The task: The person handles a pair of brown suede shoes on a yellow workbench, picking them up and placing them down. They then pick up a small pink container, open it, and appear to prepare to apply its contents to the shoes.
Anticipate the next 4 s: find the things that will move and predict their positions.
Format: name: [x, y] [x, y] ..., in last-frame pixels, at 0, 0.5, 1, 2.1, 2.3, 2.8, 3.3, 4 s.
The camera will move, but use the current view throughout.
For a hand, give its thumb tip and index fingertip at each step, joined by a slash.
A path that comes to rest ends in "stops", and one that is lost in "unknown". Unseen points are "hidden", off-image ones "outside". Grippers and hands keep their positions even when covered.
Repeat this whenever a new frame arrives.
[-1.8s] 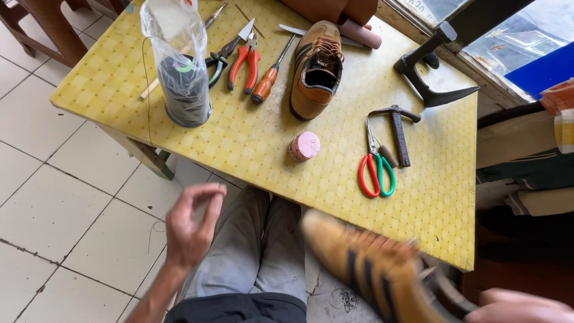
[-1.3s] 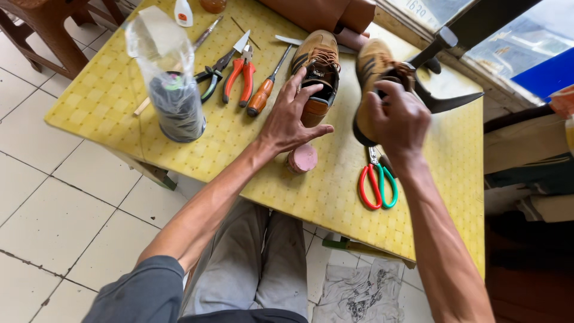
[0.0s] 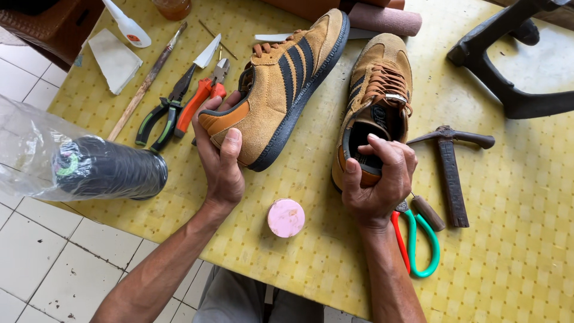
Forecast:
brown suede shoe with black stripes: [276, 88] [276, 89] [276, 92] [281, 95] [282, 95] [310, 93] [313, 95] [300, 98]
left hand: [235, 134]/[219, 104] [232, 135]/[217, 108] [233, 137]/[220, 110] [242, 141]/[227, 110] [245, 143]/[230, 111] [304, 172]/[281, 145] [319, 179]/[302, 142] [310, 181]/[289, 146]
right hand: [349, 170]/[369, 142] [350, 173]/[370, 147] [351, 175]/[369, 149] [350, 172]/[370, 147] [350, 173]/[370, 148] [351, 173]/[371, 149] [350, 172]/[370, 148] [341, 183]/[362, 154]

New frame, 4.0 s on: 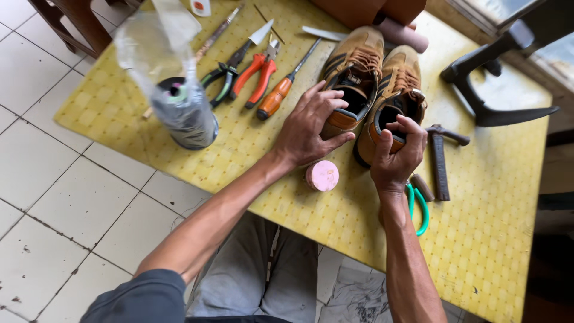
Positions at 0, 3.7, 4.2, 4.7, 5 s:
brown suede shoe with black stripes: [395, 100] [395, 128] [395, 128] [395, 128] hidden
brown suede shoe with black stripes: [351, 79] [347, 112] [347, 112] [347, 112] hidden
right hand: [386, 139]/[399, 123] [386, 228]/[409, 219] [386, 228]/[409, 218] [387, 232]/[407, 221] [388, 224]/[408, 216]

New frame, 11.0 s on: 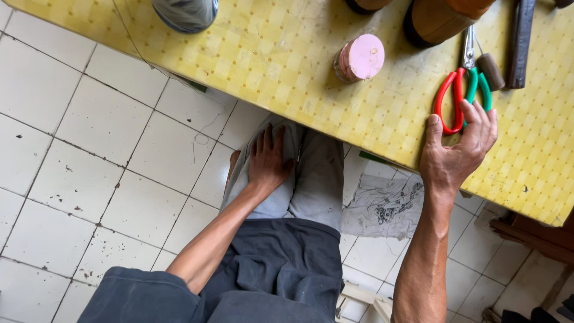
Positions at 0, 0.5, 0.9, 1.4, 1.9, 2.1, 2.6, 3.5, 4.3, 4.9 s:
left hand: [298, 166]/[283, 131] [297, 159]/[285, 126] [294, 157]/[280, 124] [285, 153]/[281, 138] [286, 149]/[285, 144] [284, 152]/[281, 141] [288, 158]/[280, 131] stops
right hand: [437, 121]/[465, 106] [441, 124]/[467, 107] [408, 173]/[416, 170] [291, 179]/[293, 157] stops

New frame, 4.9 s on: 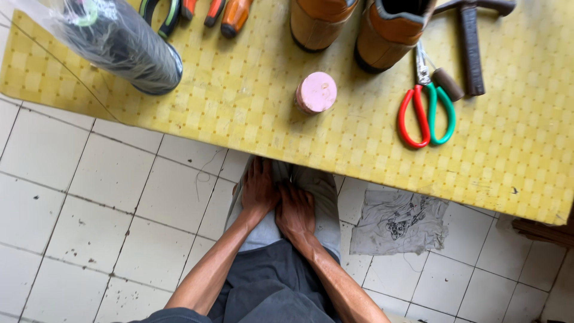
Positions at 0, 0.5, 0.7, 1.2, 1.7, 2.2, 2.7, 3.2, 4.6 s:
left hand: [279, 192]/[269, 163] [280, 188]/[268, 159] [281, 188]/[268, 158] [281, 188]/[268, 159] [280, 189]/[268, 158] [279, 190]/[268, 158] [282, 193]/[267, 159] [246, 229]/[230, 205] [236, 202]/[202, 187]
right hand: [282, 207]/[279, 189] [281, 211]/[280, 190] [281, 211]/[280, 190] [282, 212]/[279, 191] [281, 212]/[278, 191] [281, 212]/[278, 191] [284, 218]/[281, 195] [301, 237]/[303, 225] [287, 240]/[286, 216]

